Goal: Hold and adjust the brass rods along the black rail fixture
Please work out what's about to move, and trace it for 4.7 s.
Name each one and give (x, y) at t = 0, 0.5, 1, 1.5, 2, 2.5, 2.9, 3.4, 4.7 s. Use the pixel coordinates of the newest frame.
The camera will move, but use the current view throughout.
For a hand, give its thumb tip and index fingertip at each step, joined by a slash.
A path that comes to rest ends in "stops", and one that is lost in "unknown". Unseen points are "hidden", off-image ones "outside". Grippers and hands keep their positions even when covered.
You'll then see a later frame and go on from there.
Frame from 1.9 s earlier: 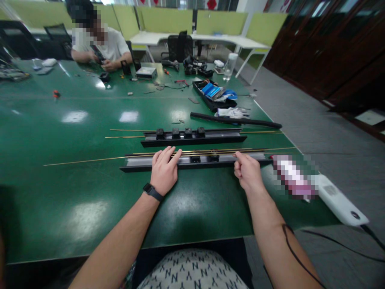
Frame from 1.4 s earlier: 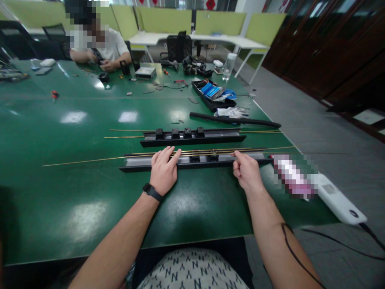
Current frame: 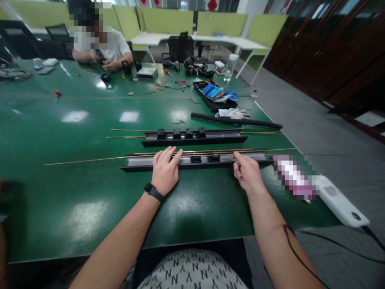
thin brass rod: (268, 153) (263, 152) (261, 153) (261, 153) (261, 153) (260, 153) (258, 154) (258, 154) (261, 153)

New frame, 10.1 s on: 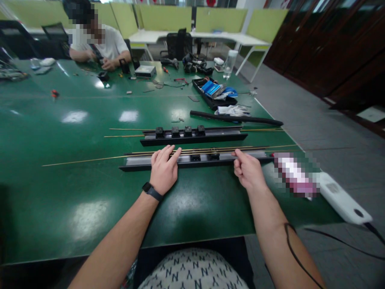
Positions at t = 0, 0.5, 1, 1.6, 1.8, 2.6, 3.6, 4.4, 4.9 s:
thin brass rod: (266, 151) (266, 151) (265, 151) (264, 151) (265, 151) (268, 151) (268, 151) (280, 152) (301, 150)
right hand: (235, 149)/(233, 154) (234, 150)/(233, 153) (234, 150)/(233, 153) (234, 149)/(232, 153) (234, 149)/(233, 154) (245, 147)/(245, 153) (243, 149)/(241, 152) (258, 150)/(256, 152) (277, 150)/(279, 151)

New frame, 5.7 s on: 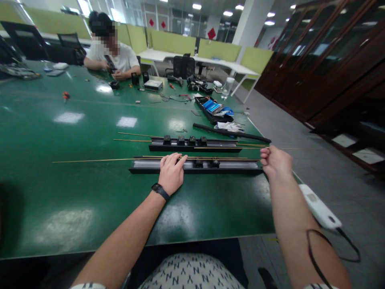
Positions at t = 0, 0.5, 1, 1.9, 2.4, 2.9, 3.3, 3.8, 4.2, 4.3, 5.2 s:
thin brass rod: (265, 148) (215, 146) (195, 151) (205, 158) (206, 156) (206, 156) (205, 155) (195, 153) stops
right hand: (267, 149)/(269, 148) (219, 145)/(217, 143) (196, 150)/(191, 146) (202, 152)/(200, 153) (215, 145)/(215, 153) (202, 149)/(207, 157) (201, 148)/(205, 153) (186, 148)/(190, 154) (229, 142)/(223, 146) (237, 147)/(230, 153) (232, 158)/(226, 163)

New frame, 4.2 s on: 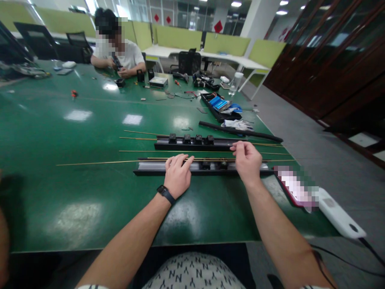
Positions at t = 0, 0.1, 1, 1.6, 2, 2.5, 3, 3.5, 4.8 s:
right hand: (239, 142)/(232, 145) (248, 147)/(240, 152) (241, 158)/(235, 163) (240, 157)/(237, 160) (240, 157)/(238, 159) (241, 156)/(240, 160) (240, 157)/(238, 160) (241, 159)/(238, 162) (236, 157)/(234, 162)

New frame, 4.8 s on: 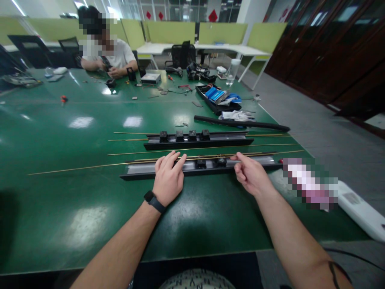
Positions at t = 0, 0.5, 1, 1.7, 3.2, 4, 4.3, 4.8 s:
thin brass rod: (218, 156) (219, 158) (214, 157) (206, 158) (198, 158) (191, 159) stops
thin brass rod: (120, 164) (120, 164) (115, 164) (107, 165) (105, 165) (101, 166) (99, 166) (98, 167)

